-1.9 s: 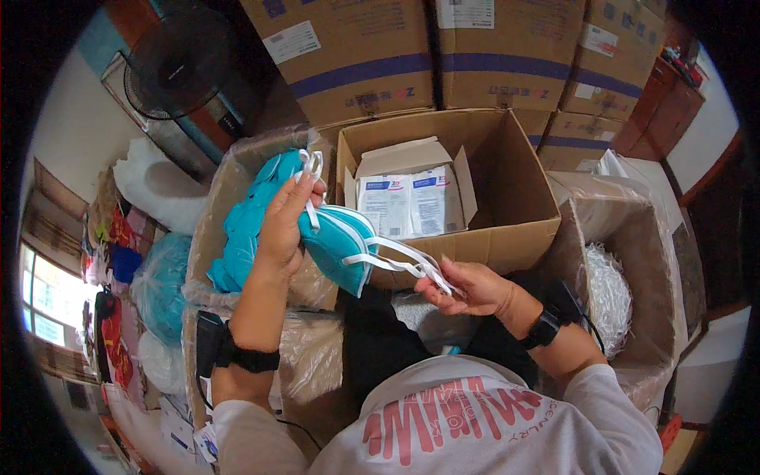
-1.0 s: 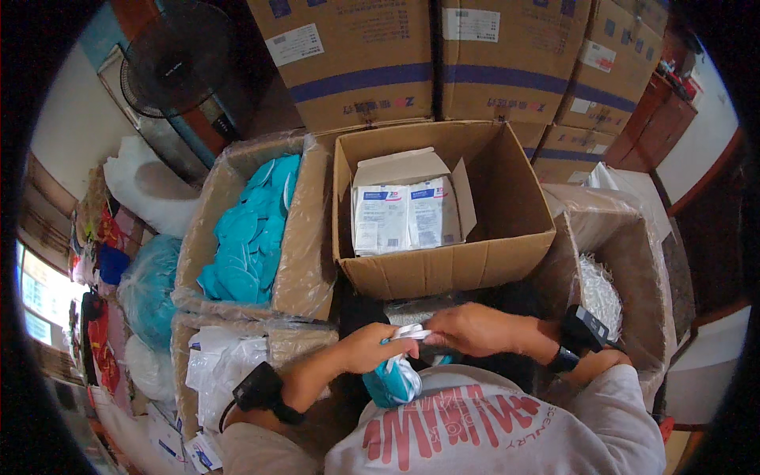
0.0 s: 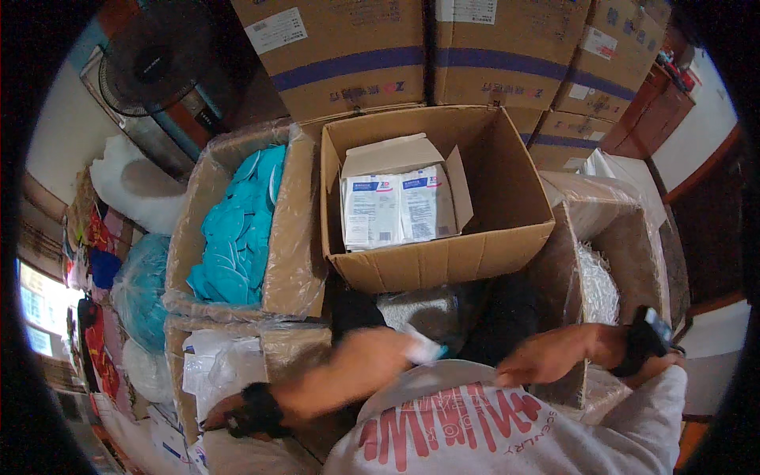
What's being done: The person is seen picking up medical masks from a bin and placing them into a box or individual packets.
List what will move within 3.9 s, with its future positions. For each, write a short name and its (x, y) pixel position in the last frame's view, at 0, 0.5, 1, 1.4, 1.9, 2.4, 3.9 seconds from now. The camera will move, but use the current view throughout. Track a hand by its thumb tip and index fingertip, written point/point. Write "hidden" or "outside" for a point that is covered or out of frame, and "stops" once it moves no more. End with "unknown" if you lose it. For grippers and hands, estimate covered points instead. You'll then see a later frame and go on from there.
teal folded masks: (437, 351) (367, 343) (366, 338) (385, 328) (377, 249) (334, 234) (309, 230)
white elastic straps bunch: (420, 347) (398, 321) (390, 327) (395, 298) (395, 355) (444, 253) (471, 292)
left hand: (404, 359)/(414, 348) (397, 308)/(379, 294) (392, 294)/(379, 292) (368, 250)/(375, 270) (361, 198)/(376, 228) (276, 196)/(295, 201) (252, 211)/(281, 207)
right hand: (503, 389)/(509, 385) (462, 300)/(454, 308) (407, 320)/(394, 290) (407, 295)/(389, 297) (374, 320)/(387, 317) (458, 242)/(434, 241) (482, 269)/(459, 285)

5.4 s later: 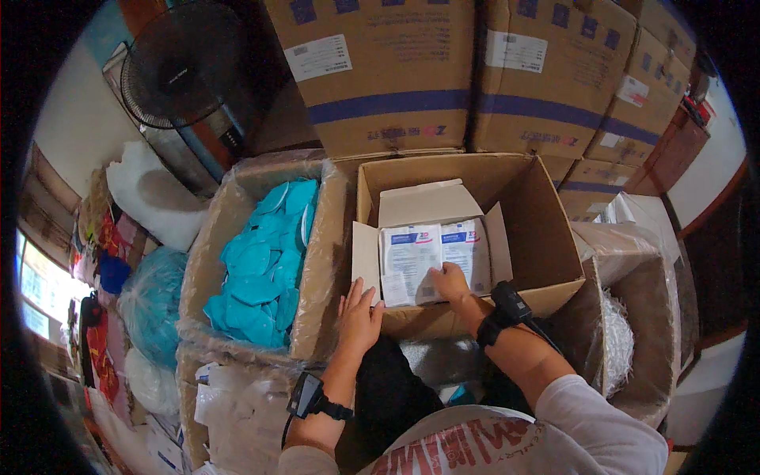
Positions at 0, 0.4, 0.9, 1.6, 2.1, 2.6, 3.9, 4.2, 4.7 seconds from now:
white and blue mask packet: (411, 262) (405, 261) (443, 225) (457, 346) (432, 414) (409, 386) (412, 349) (411, 341) (411, 352)
left hand: (381, 305)/(372, 289) (385, 307)/(378, 294) (384, 296)/(377, 285) (475, 356)/(471, 340) (470, 401)/(458, 400) (414, 344)/(415, 345) (385, 345)/(387, 335) stops
right hand: (428, 271)/(433, 272) (423, 278)/(431, 276) (468, 243)/(462, 236) (513, 353)/(508, 333) (483, 404)/(489, 393) (482, 407)/(484, 397) (451, 374)/(448, 361) (439, 374)/(439, 356) (437, 375)/(435, 367)

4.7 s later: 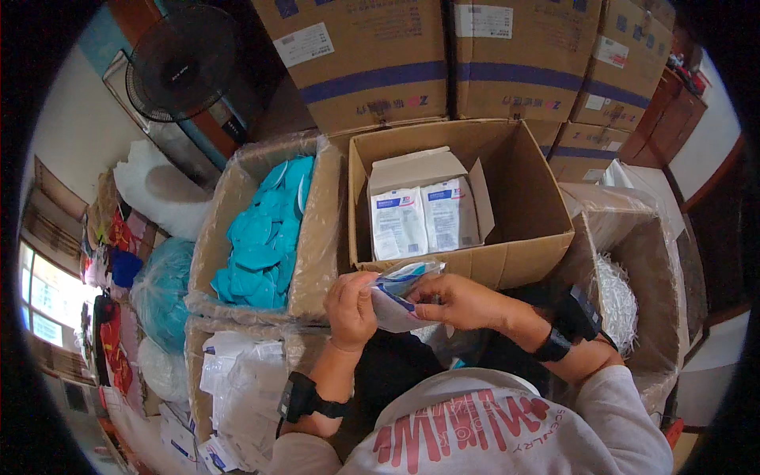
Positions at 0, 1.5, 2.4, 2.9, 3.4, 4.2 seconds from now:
white and blue mask packet: (399, 302) (240, 341) hidden hidden hidden hidden
teal folded masks: (403, 280) (509, 175) (433, 305) (472, 299) (429, 269) (454, 310)
left hand: (365, 283)/(370, 274) (205, 341)/(205, 336) (381, 311)/(373, 273) (438, 277)/(440, 269) (401, 270)/(402, 255) (474, 262)/(461, 240)
right hand: (415, 308)/(415, 304) (538, 163)/(529, 161) (445, 288)/(450, 278) (464, 260)/(463, 239) (472, 268)/(472, 236) (460, 281)/(458, 268)

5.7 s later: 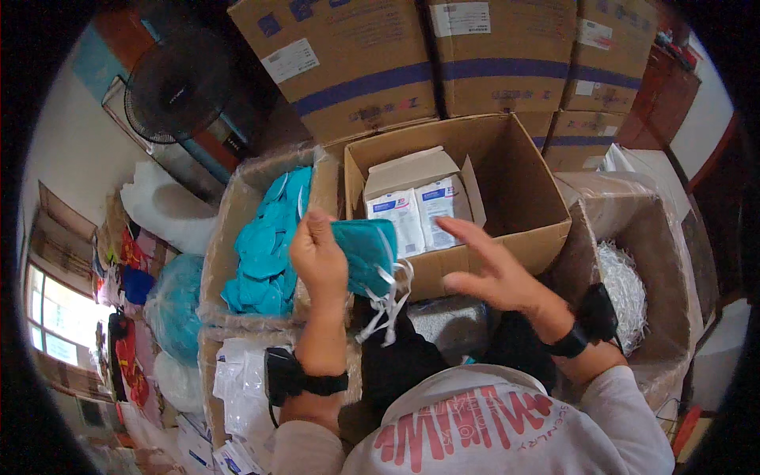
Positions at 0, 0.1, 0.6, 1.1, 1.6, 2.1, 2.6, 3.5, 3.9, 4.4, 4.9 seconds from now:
teal folded masks: (362, 254) (380, 255) (393, 261) (386, 311) (332, 316) (378, 363) (384, 371) (377, 419) (456, 317) (454, 320) (446, 310)
left hand: (316, 208)/(329, 224) (337, 206)/(344, 224) (379, 212)/(375, 208) (409, 244)/(400, 254) (368, 268)/(353, 264) (365, 287)/(379, 301) (426, 331)/(415, 330) (447, 409)/(441, 406) (438, 238)/(448, 263) (442, 238)/(452, 260) (426, 231)/(438, 249)
right hand: (448, 279)/(443, 228) (410, 292)/(406, 237) (423, 289)/(421, 279) (438, 301)/(440, 299) (455, 287)/(460, 298) (430, 307)/(431, 320) (432, 329)/(433, 330) (592, 343)/(598, 348) (529, 292)/(528, 315) (497, 311)/(481, 309) (475, 343)/(460, 334)

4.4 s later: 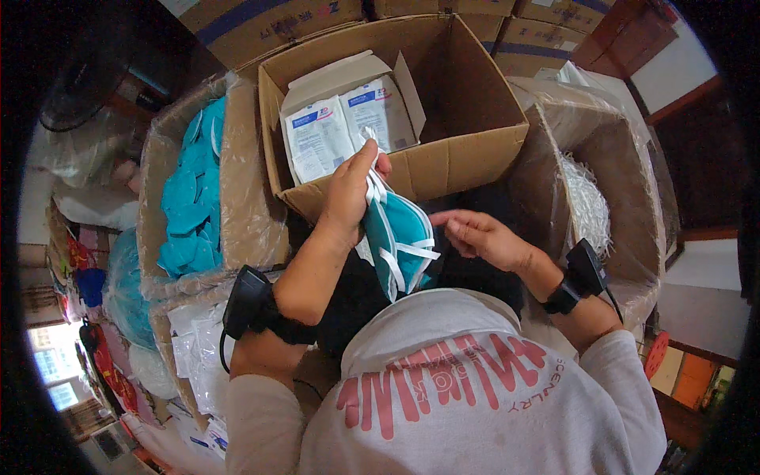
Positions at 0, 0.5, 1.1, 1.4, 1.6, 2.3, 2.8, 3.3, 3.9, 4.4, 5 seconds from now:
teal folded masks: (398, 241) (386, 229) (333, 238) (344, 248) (339, 248) (379, 245) (361, 230) (274, 206) (367, 296) stops
left hand: (370, 139)/(385, 166) (348, 134)/(366, 154) (317, 138)/(322, 163) (329, 138)/(333, 172) (334, 136)/(341, 170) (367, 150)/(380, 176) (338, 135)/(354, 161) (253, 138)/(258, 146) (417, 246)/(425, 235) (408, 244)/(413, 250) (399, 234)/(403, 245)
right hand: (450, 226)/(430, 223) (428, 265)/(408, 256) (412, 272)/(414, 270) (398, 255)/(380, 217) (387, 259)/(384, 260) (407, 252)/(391, 249) (410, 263)/(406, 268) (431, 231)/(422, 240) (429, 231)/(426, 236) (417, 259)/(412, 251) (410, 253)/(414, 240)

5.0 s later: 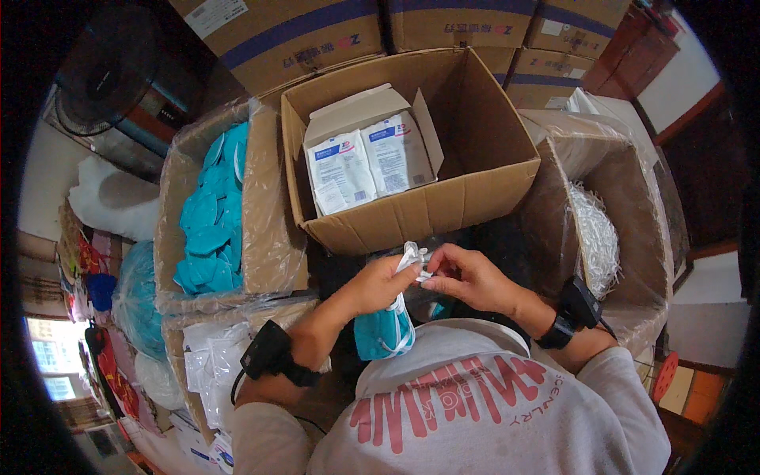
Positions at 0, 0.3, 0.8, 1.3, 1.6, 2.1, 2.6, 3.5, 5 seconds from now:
teal folded masks: (384, 330) (385, 331) (377, 332) (379, 334) (374, 336) (380, 336) (374, 333) (384, 351) (394, 308)
left hand: (418, 268)/(421, 278) (421, 268)/(422, 279) (416, 275)/(411, 276) (417, 277)/(413, 278) (417, 282)/(415, 282) (429, 285)/(430, 274) (423, 301)/(413, 295) (443, 374)/(439, 372) (383, 228)/(392, 250)
right hand: (428, 286)/(432, 274) (425, 282)/(429, 277) (442, 250)/(437, 257) (432, 269)/(432, 268) (430, 276)/(425, 269) (431, 267)/(431, 269) (428, 306)/(424, 314) (528, 360)/(526, 369) (417, 276)/(411, 280)

